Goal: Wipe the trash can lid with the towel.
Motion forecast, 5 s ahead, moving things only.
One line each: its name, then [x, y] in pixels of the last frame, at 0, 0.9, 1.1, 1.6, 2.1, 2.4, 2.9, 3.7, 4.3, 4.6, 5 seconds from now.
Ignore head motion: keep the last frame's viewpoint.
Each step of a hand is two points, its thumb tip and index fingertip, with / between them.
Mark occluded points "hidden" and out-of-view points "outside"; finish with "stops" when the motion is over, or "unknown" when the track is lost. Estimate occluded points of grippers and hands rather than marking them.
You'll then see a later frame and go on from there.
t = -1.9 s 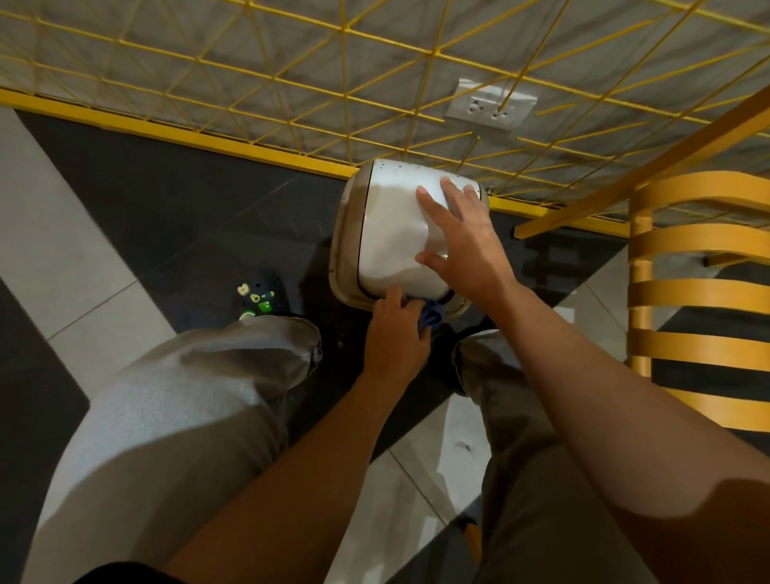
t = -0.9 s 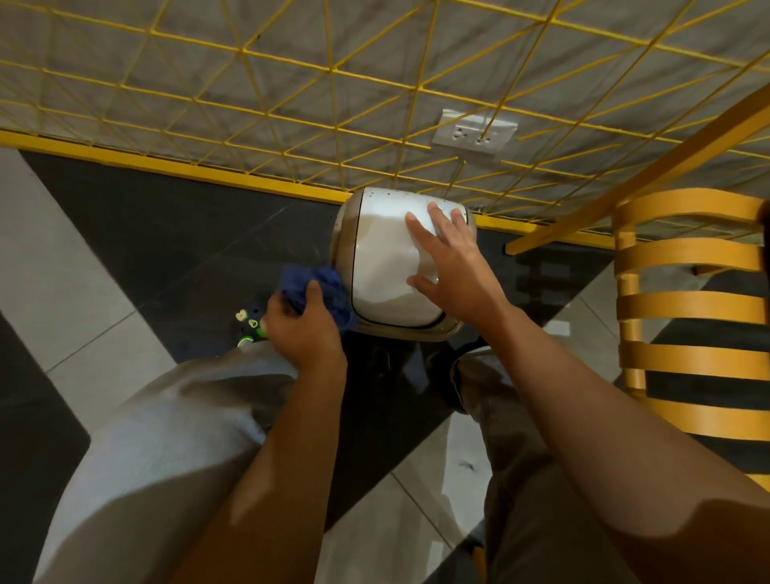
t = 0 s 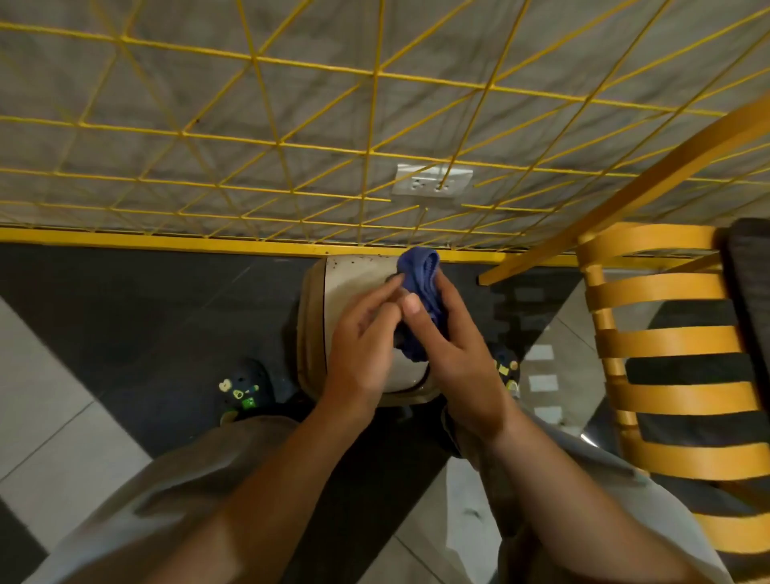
blue towel: [420, 301] [399, 257] [415, 238] [394, 239] [342, 239] [334, 240] [330, 239] [413, 277] [341, 273] [284, 259] [299, 322]
left hand: [396, 296]/[409, 267] [370, 374]/[365, 299] [371, 368]/[365, 296] [373, 363]/[367, 295] [382, 376]/[364, 299] [383, 367]/[364, 307] [388, 375]/[363, 310] [386, 244]/[402, 266] [319, 253]/[328, 281] [298, 256]/[265, 233] [297, 310]/[292, 313]
right hand: [405, 300]/[413, 258] [387, 269]/[391, 232] [403, 246]/[414, 221] [385, 244]/[388, 220] [336, 250]/[335, 224] [330, 253]/[328, 224] [326, 254]/[325, 221] [441, 247]/[400, 245] [378, 279]/[393, 258] [373, 342]/[377, 270] [374, 347]/[375, 270]

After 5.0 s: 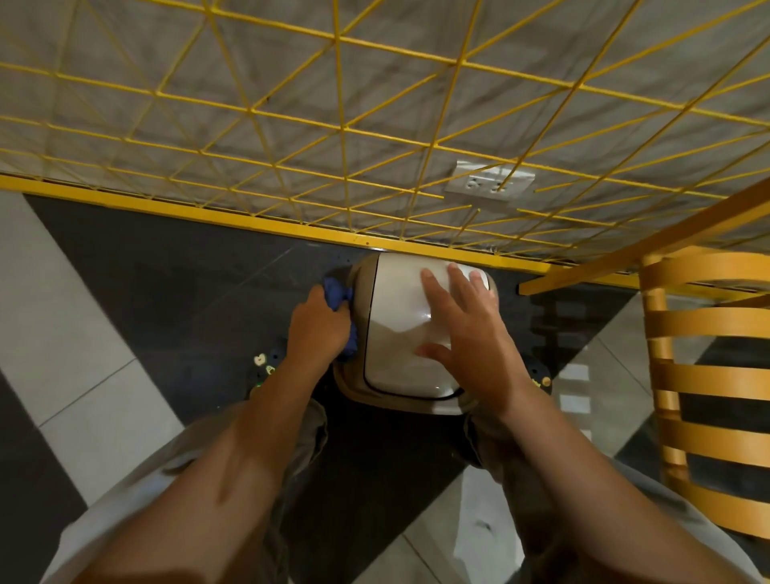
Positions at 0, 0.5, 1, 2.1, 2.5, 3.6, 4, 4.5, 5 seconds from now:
blue towel: [340, 311] [351, 291] [349, 321] [377, 310] [507, 350] [503, 365] [506, 337] [487, 384] [509, 372]
left hand: [341, 298]/[334, 301] [350, 282]/[335, 272] [346, 311]/[330, 302] [388, 295]/[377, 269] [502, 381]/[498, 321] [483, 336]/[490, 269] [482, 337]/[488, 272] [480, 338]/[486, 273] [475, 341]/[486, 308]
right hand: [416, 346]/[426, 267] [415, 345]/[427, 266] [415, 345]/[427, 267] [430, 316]/[448, 259] [491, 355]/[491, 331] [500, 365]/[490, 366] [506, 340]/[497, 331] [485, 395]/[477, 391] [494, 380]/[524, 357]

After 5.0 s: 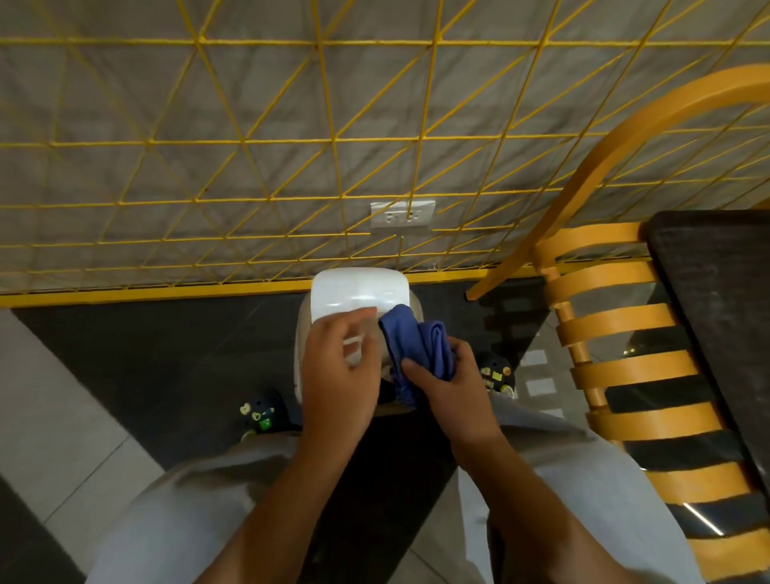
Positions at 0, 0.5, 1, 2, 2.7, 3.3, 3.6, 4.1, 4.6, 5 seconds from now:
blue towel: [415, 350] [295, 373] [201, 369] [276, 353] [288, 365] [288, 370] [297, 395] [280, 335] [293, 388] [280, 335]
left hand: [371, 329]/[374, 303] [304, 345]/[282, 339] [196, 344]/[202, 346] [283, 360]/[272, 357] [290, 362]/[275, 362] [293, 365]/[275, 363] [303, 386]/[284, 389] [289, 332]/[271, 332] [306, 388]/[283, 387] [291, 337]/[274, 331]
right hand: [404, 359]/[425, 337] [316, 356]/[287, 357] [268, 339]/[270, 322] [299, 350]/[296, 290] [300, 353]/[296, 293] [299, 355]/[310, 281] [306, 376]/[296, 302] [307, 380]/[294, 304] stops

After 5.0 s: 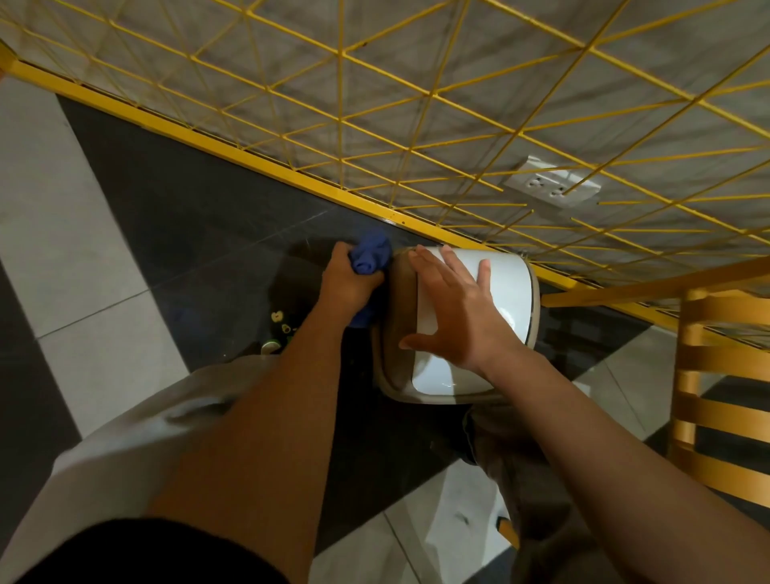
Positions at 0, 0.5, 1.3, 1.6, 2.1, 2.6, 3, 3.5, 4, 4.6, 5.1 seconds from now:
blue towel: [371, 265] [344, 282] [363, 344] [372, 340] [391, 277] [391, 379] [415, 397] [388, 375] [390, 374] [381, 355] [375, 298]
beige trash can with white swing lid: [457, 323] [448, 322] [460, 327] [465, 327] [468, 323] [467, 319] [466, 318] [468, 320] [468, 319] stops
left hand: [381, 273]/[365, 257] [354, 277]/[328, 258] [371, 344]/[358, 336] [382, 343]/[361, 327] [405, 293]/[384, 277] [405, 370]/[370, 373] [436, 388]/[391, 392] [408, 375]/[366, 361] [410, 375]/[369, 366] [392, 356]/[363, 340] [387, 303]/[371, 294]
right hand: [396, 337]/[411, 246] [410, 360]/[386, 271] [420, 393]/[423, 308] [426, 379]/[427, 301] [438, 384]/[425, 308] [443, 382]/[428, 308] [446, 381]/[427, 308] [446, 382]/[428, 309] [445, 380]/[428, 308] [448, 378]/[428, 307] [453, 379]/[430, 310]

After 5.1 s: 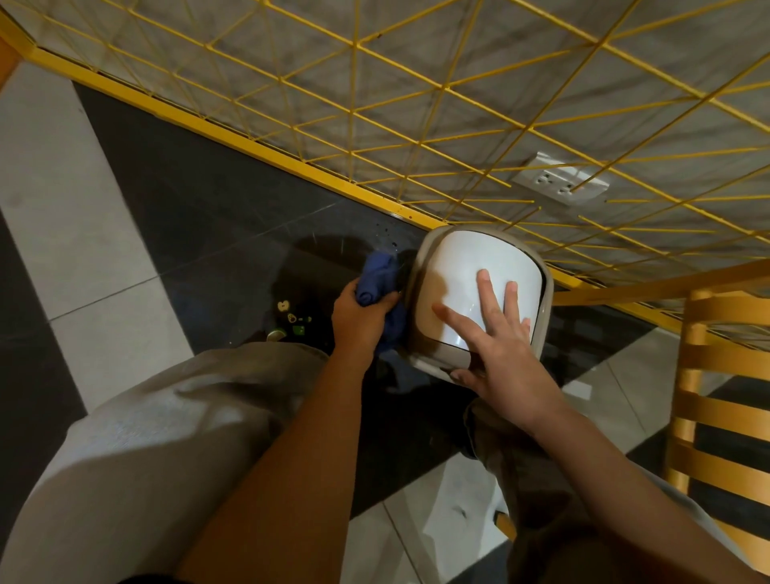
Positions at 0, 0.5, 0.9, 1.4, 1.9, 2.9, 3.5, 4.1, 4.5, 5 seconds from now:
blue towel: [381, 289] [412, 341] [416, 334] [413, 317] [421, 252] [417, 230] [409, 264] [408, 267] [404, 335] [435, 292]
beige trash can with white swing lid: [476, 307] [489, 310] [496, 308] stops
left hand: [393, 294]/[377, 285] [423, 351]/[399, 320] [433, 337]/[402, 311] [432, 327]/[401, 300] [437, 270]/[413, 249] [427, 243]/[407, 229] [422, 273]/[403, 254] [425, 282]/[399, 265] [415, 332]/[385, 319] [445, 293]/[405, 277]
right hand: [456, 369]/[436, 301] [462, 354]/[455, 327] [460, 327]/[469, 284] [457, 316]/[504, 266] [455, 314]/[507, 263] [449, 327]/[495, 266] [449, 326]/[493, 266] [448, 325]/[494, 265] [490, 302]/[499, 262] [489, 304]/[497, 263]

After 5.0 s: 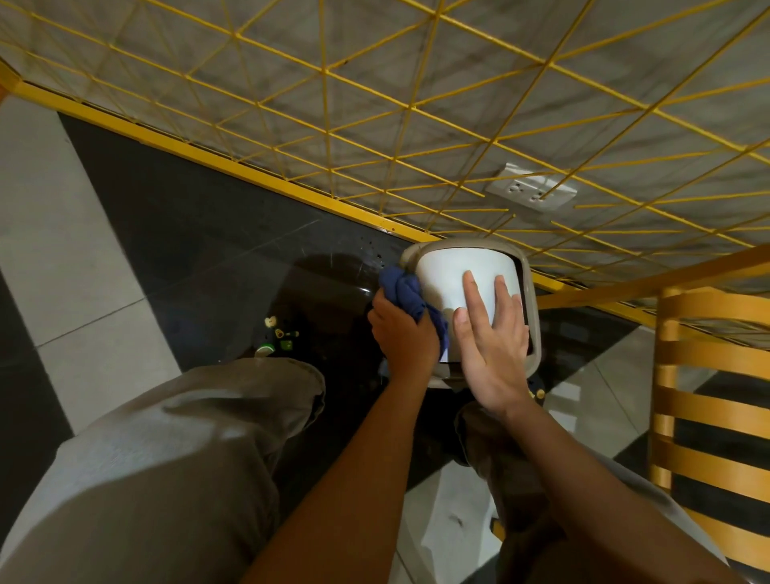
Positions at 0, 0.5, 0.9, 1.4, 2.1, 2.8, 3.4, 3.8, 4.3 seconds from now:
blue towel: [413, 301] [431, 269] [399, 272] [320, 291] [337, 330] [394, 342] [405, 277] [392, 351] [391, 289]
left hand: [422, 302]/[384, 288] [437, 269]/[408, 250] [408, 275]/[382, 264] [316, 277]/[292, 279] [338, 325]/[316, 319] [401, 341]/[386, 325] [410, 279]/[398, 266] [401, 349]/[374, 333] [402, 289]/[382, 275]
right hand: [461, 310]/[468, 270] [463, 311]/[466, 272] [455, 313]/[466, 272] [426, 357]/[460, 276] [507, 384]/[465, 310] [431, 299]/[439, 257] [431, 299]/[441, 257] [425, 311]/[427, 263] [424, 310]/[425, 262]

